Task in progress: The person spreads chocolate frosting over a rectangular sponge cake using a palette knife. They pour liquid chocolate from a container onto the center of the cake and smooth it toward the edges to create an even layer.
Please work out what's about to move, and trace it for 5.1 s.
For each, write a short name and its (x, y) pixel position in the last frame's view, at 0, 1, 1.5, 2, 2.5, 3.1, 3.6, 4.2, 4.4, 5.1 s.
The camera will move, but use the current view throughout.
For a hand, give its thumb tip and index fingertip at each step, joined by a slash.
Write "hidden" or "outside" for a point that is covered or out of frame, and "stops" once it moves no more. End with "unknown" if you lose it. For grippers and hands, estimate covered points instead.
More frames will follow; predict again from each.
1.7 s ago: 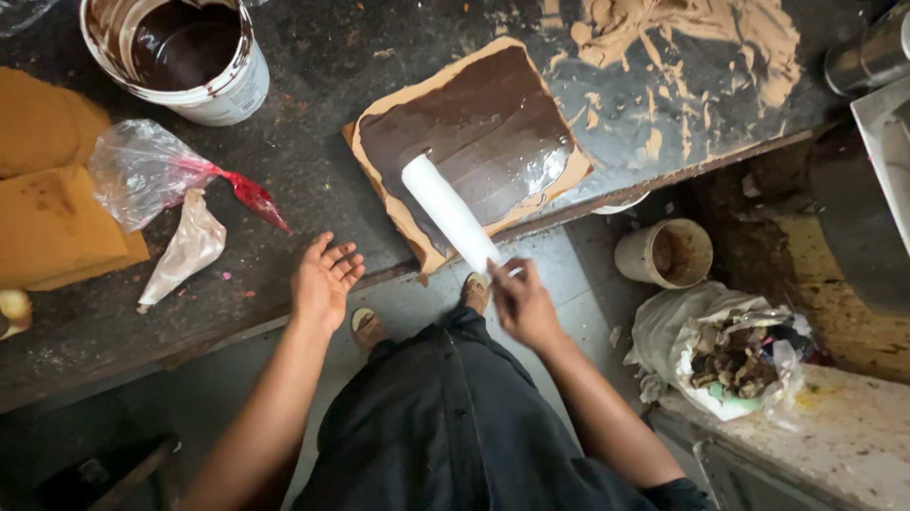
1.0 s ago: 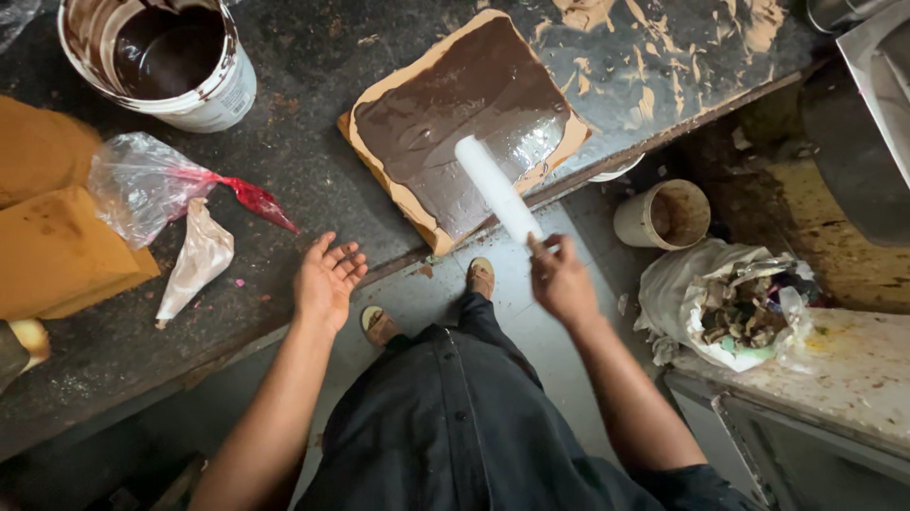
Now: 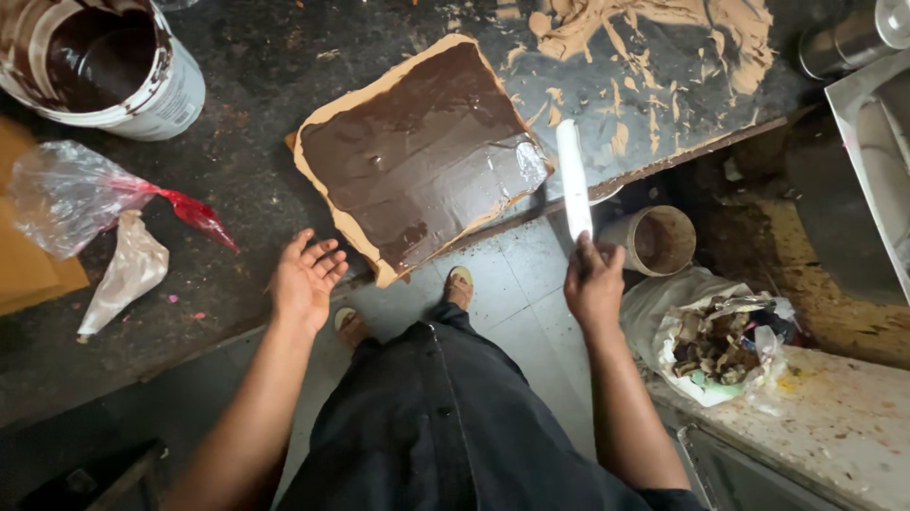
palette knife: (577, 199) (404, 190) (427, 176) (595, 163) (544, 34) (478, 222) (507, 189) (489, 170) (428, 179) (377, 174)
rectangular chocolate-frosted sponge cake: (418, 158) (418, 158) (418, 158) (434, 160) (402, 136) stops
left hand: (300, 239)/(312, 231) (273, 246)/(290, 238) (264, 228)/(273, 224) (291, 119)/(305, 112) (365, 266)/(364, 255) (333, 248)/(344, 237) (285, 269)/(302, 256) (278, 270)/(297, 256) stops
right hand: (575, 254)/(582, 232) (442, 247)/(432, 225) (465, 239)/(459, 212) (559, 192)/(566, 184) (539, 83)/(555, 54) (500, 286)/(500, 255) (513, 254)/(517, 223) (490, 232)/(495, 207) (448, 240)/(451, 217) (406, 231)/(409, 211)

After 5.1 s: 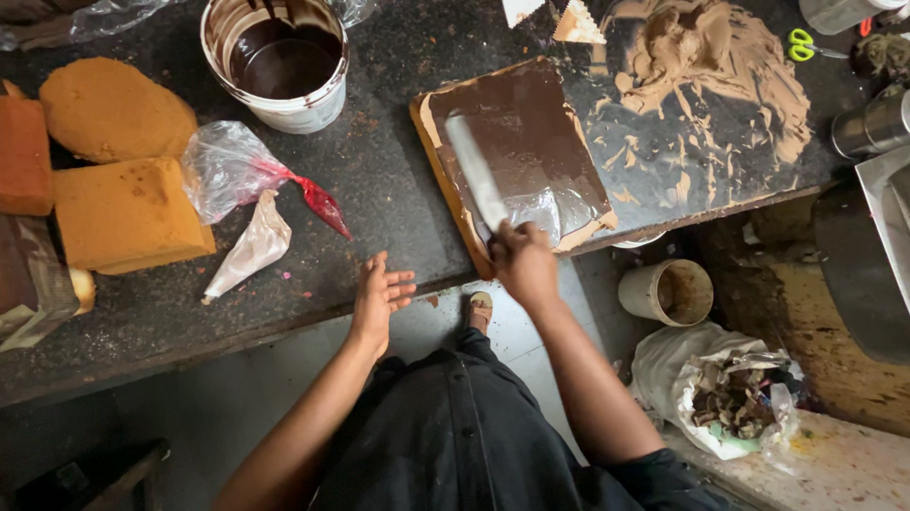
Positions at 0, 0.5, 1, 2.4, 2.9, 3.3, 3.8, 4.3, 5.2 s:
palette knife: (485, 190) (471, 171) (489, 156) (575, 173) (582, 189) (524, 223) (523, 240) (526, 246) (576, 256)
left hand: (377, 261)/(385, 253) (377, 261)/(386, 253) (370, 264)/(380, 255) (371, 249)/(384, 245) (378, 247)/(391, 244) (388, 246)/(397, 246) (402, 242)/(411, 242) (406, 244)/(414, 244) (428, 244)/(436, 248)
right hand: (503, 243)/(506, 226) (487, 226)/(492, 207) (502, 212)/(503, 195) (581, 227)/(579, 216) (589, 242)/(589, 227) (558, 280)/(553, 257) (553, 301)/(551, 276) (561, 308)/(555, 284) (588, 324)/(588, 297)

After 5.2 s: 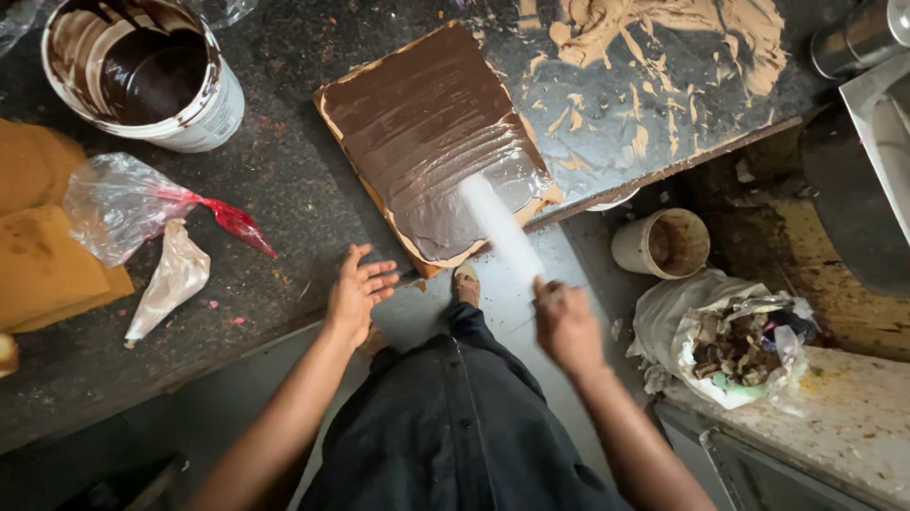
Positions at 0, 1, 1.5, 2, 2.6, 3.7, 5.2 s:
palette knife: (509, 240) (574, 203) (563, 112) (558, 201) (590, 206) (568, 230) (485, 99)
rectangular chocolate-frosted sponge cake: (434, 145) (434, 145) (434, 145) (434, 145) (434, 145) (434, 145) (413, 184)
left hand: (351, 250)/(370, 248) (439, 302)/(450, 282) (441, 308)/(441, 292) (432, 301)/(441, 284) (429, 306)/(441, 280) (310, 199)/(312, 201) (325, 287)/(343, 285)
right hand: (531, 311)/(525, 284) (596, 256)/(596, 221) (570, 166)/(566, 118) (589, 258)/(576, 234) (596, 247)/(584, 241) (613, 301)/(593, 266) (499, 124)/(505, 117)

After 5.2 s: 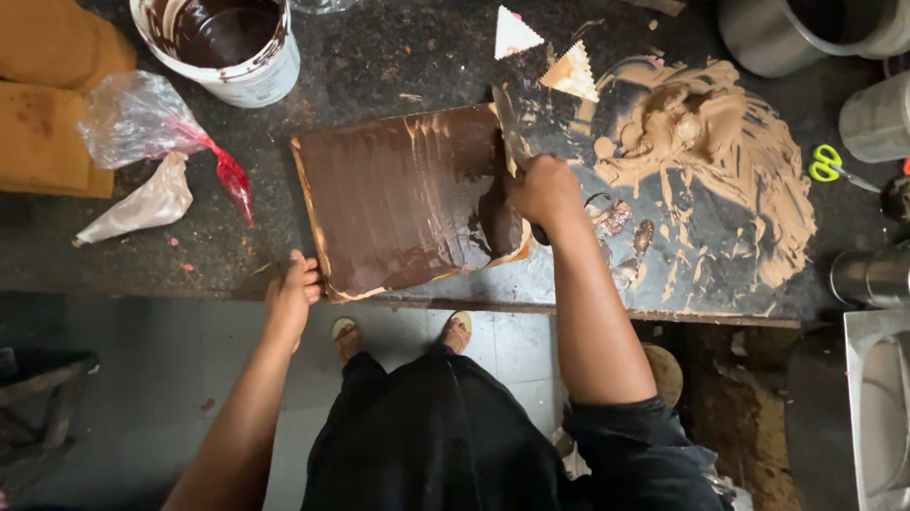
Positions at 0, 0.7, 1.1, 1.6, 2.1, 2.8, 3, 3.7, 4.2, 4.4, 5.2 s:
palette knife: (515, 153) (589, 281) (573, 279) (544, 93) (494, 155) (580, 236) (536, 273) (650, 322) (558, 268) (675, 284) (569, 306)
rectangular chocolate-frosted sponge cake: (409, 199) (422, 194) (422, 184) (400, 185) (406, 194) stops
left hand: (294, 255)/(316, 262) (305, 138)/(294, 122) (313, 103)/(320, 127) (299, 273)/(320, 272) (323, 261)/(338, 270) (317, 243)/(330, 251) (312, 237)/(329, 245) (288, 166)/(279, 152) (317, 172)/(300, 143) (315, 187)/(297, 162) (257, 198)/(244, 183)
right hand: (517, 181)/(527, 177) (574, 341)/(582, 308) (531, 310)/(539, 300) (529, 126)/(533, 111) (500, 198)/(500, 168) (582, 310)/(584, 276) (542, 332)/(549, 299) (625, 341)/(657, 326) (575, 310)/(566, 285) (637, 344)/(652, 311) (583, 347)/(585, 313)

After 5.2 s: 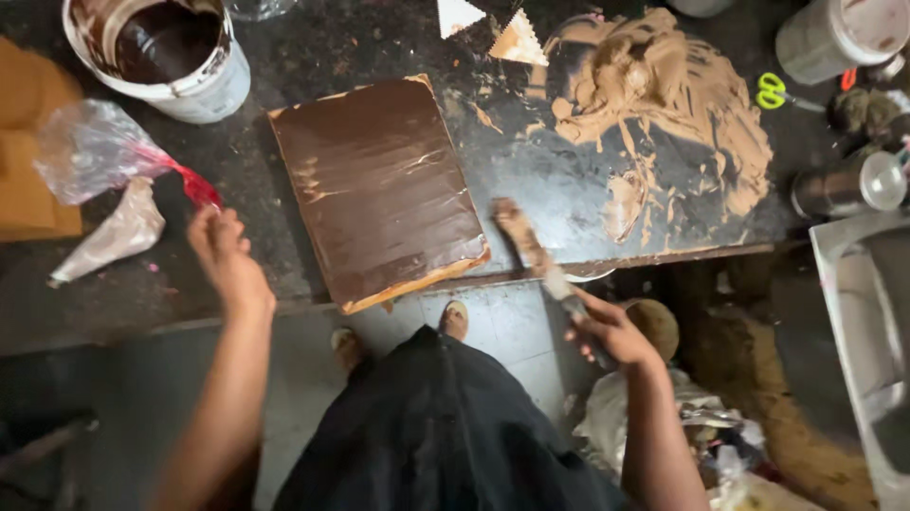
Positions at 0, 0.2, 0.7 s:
palette knife: (550, 277) (577, 228) (547, 173)
left hand: (222, 223)/(206, 210) (187, 211)/(168, 203) (165, 52)/(183, 69)
right hand: (571, 313)/(567, 281) (581, 288)/(581, 256) (533, 213)/(560, 180)

